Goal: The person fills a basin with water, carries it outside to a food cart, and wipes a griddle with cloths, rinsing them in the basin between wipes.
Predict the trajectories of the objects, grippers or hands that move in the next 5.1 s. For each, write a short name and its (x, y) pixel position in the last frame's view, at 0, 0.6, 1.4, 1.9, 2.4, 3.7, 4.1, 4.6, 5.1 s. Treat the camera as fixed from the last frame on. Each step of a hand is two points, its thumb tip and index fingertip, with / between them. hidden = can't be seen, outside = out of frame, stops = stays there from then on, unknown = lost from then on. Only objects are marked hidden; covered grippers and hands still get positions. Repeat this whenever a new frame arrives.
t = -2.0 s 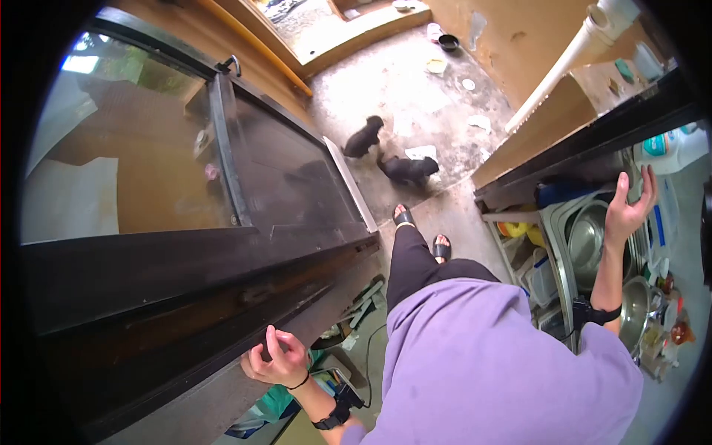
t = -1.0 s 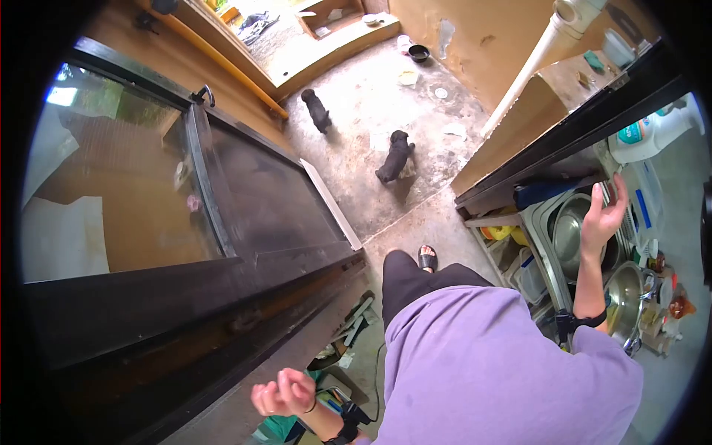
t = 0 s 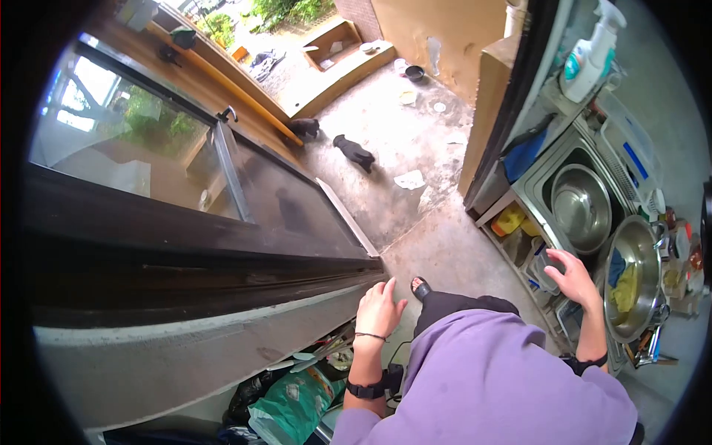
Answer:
large steel basin: (631, 278) (631, 278) (631, 278) (631, 278) (631, 278) (626, 279) (622, 285) (599, 295) (537, 282)
blue cloth: (616, 267) (616, 267) (614, 253) (612, 266) (609, 276) (593, 278) stops
yellow cloth: (625, 289) (631, 283) (630, 282) (621, 292) (604, 297) (602, 303) stops
left hand: (403, 301)/(391, 279) (610, 308)/(618, 297) (613, 284)/(615, 278) (607, 283)/(609, 269) (609, 279)/(605, 273) (619, 239)/(614, 226) (610, 244)/(604, 236) (575, 275)/(566, 267) (473, 289)/(465, 282)
right hand: (549, 271)/(550, 251) (622, 300)/(634, 275) (606, 275)/(612, 257) (620, 288)/(622, 277) (617, 302)/(619, 290) (648, 316)/(642, 316) (650, 314)/(643, 313) (638, 308)/(635, 305) (605, 265)/(602, 260)

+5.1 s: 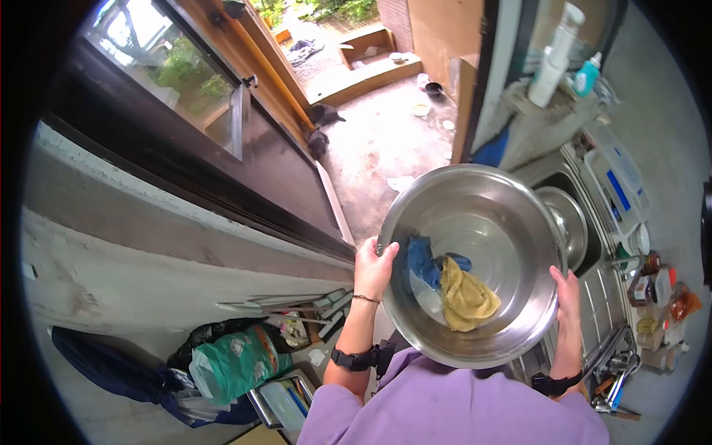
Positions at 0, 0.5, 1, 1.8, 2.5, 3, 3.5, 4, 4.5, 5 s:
large steel basin: (472, 265) (358, 155) (333, 70) (325, 29) (292, 35) (284, 41) (289, 47) (299, 43) (305, 35) (303, 30)
dark metal door with glass pane: (237, 128) (237, 128) (237, 128) (237, 128) (220, 131) (218, 147) (219, 155) (231, 143) (334, 308) (334, 308)
left hand: (396, 244)/(392, 239) (275, 148)/(266, 156) (269, 81)/(258, 92) (288, 31)/(283, 39) (265, 39)/(264, 46) (256, 48)/(254, 55) (266, 53)/(266, 59) (275, 48)/(276, 53) (276, 38)/(278, 44) (271, 37)/(272, 41)
right hand: (553, 267)/(554, 266) (444, 134)/(449, 137) (393, 46)/(397, 48) (363, 13)/(365, 14) (315, 16)/(312, 17) (303, 21)/(301, 23) (300, 27)/(298, 30) (314, 22)/(313, 24) (323, 16)/(323, 17) (333, 8)/(333, 9)

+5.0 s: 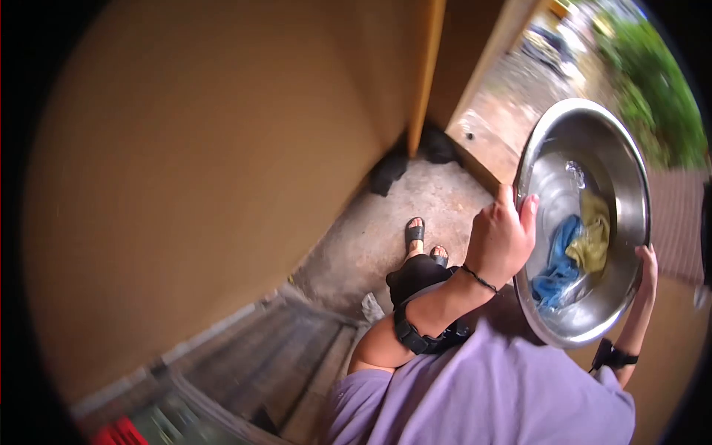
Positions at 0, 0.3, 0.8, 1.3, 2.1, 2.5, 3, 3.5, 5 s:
large steel basin: (582, 222) (608, 213) (642, 153) (660, 77) (644, 43) hidden hidden hidden hidden
left hand: (533, 196)/(515, 202) (593, 137)/(581, 141) (632, 83)/(625, 85) unknown
right hand: (640, 248)/(639, 241) (640, 275)/(641, 273) (664, 234)/(665, 233) (683, 136)/(683, 138) (664, 80)/(664, 81) unknown

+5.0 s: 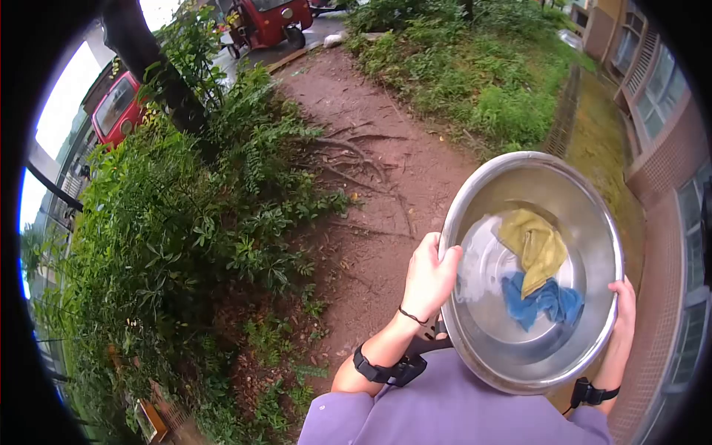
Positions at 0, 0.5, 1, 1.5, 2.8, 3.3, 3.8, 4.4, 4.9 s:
large steel basin: (531, 273) (462, 105) (393, 43) (354, 19) (273, 11) (246, 18) (225, 25) (204, 38) (188, 46)
left hand: (457, 248)/(451, 246) (389, 67)/(387, 72) (344, 25)/(343, 29) (321, 10)/(320, 13) (257, 10)/(256, 12) (234, 16)/(233, 17) (214, 23)/(213, 24) (194, 38)/(194, 39) (179, 47)/(178, 48)
right hand: (612, 286)/(610, 273) (515, 95)/(512, 92) (428, 26)/(428, 26) (381, 3)/(380, 3) outside/(285, 0) (255, 6)/(254, 6) (233, 14)/(233, 15) (210, 27)/(209, 28) (193, 37)/(193, 38)

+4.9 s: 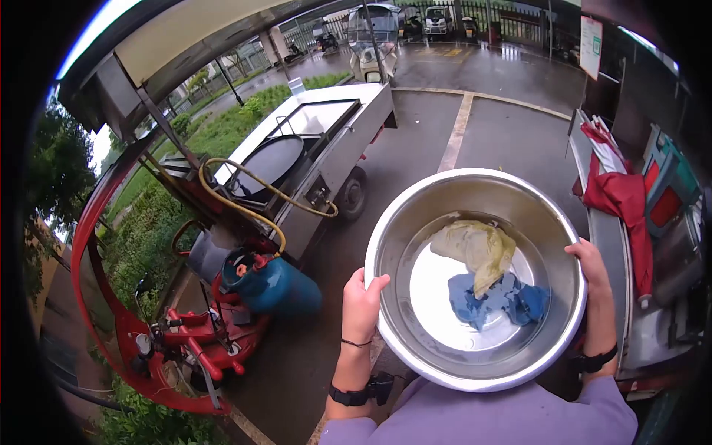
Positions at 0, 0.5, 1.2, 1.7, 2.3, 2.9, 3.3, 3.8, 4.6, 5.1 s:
large steel basin: (475, 279) (413, 131) (348, 96) (326, 113) (319, 119) (317, 112) stops
blue cloth: (498, 300) (498, 300) (498, 300) (498, 300) (498, 300) (327, 100) (316, 92) (316, 98) (272, 99) (258, 144)
yellow cloth: (477, 249) (477, 249) (477, 249) (477, 249) (477, 249) (311, 102) (310, 92) (311, 98) (274, 106) (256, 141)
left hand: (386, 275)/(384, 269) (361, 125)/(359, 126) (320, 94)/(318, 98) (308, 109)/(305, 114) (313, 107)/(303, 105) (321, 101)/(320, 101) (310, 88)/(307, 87) (317, 106)/(307, 108) (265, 111)/(263, 120) (262, 143)/(262, 145)
right hand: (571, 247)/(565, 243) (458, 99)/(455, 100) (370, 73)/(370, 75) (335, 85)/(335, 87) (333, 91)/(335, 92) (333, 90)/(327, 88) (319, 97)/(314, 101) (316, 95)/(312, 98) (271, 94)/(269, 97) (249, 133)/(256, 142)

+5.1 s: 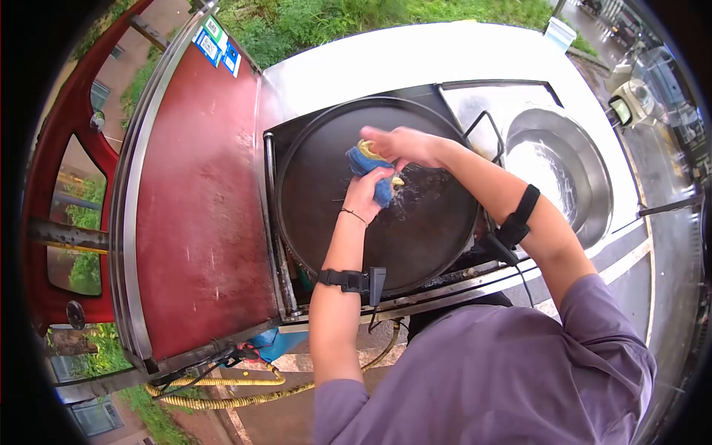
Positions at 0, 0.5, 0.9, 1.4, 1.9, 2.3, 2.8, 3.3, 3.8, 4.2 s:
blue cloth: (369, 170) (382, 150) (364, 125) (331, 155) (370, 151) (420, 188) (441, 211) (444, 185) (423, 188) (423, 210)
yellow cloth: (375, 154) (353, 110) (345, 109) (319, 126) (380, 180) (433, 221) (443, 226) (450, 209) (458, 187) hidden
left hand: (385, 169)/(386, 164) (375, 130)/(380, 117) (377, 111)/(373, 120) (338, 160)/(328, 166) (376, 166)/(389, 166) (431, 196)/(432, 202) (444, 223)/(435, 227) (437, 193)/(429, 195) (429, 209)/(424, 219) (438, 218)/(431, 225)
right hand: (364, 132)/(374, 150) (400, 108)/(368, 115) (353, 107)/(356, 111) (316, 147)/(320, 143) (378, 131)/(357, 154) (399, 173)/(406, 180) (428, 195)/(432, 199) (442, 168)/(442, 170) (426, 154)/(412, 174) (397, 194)/(402, 200)

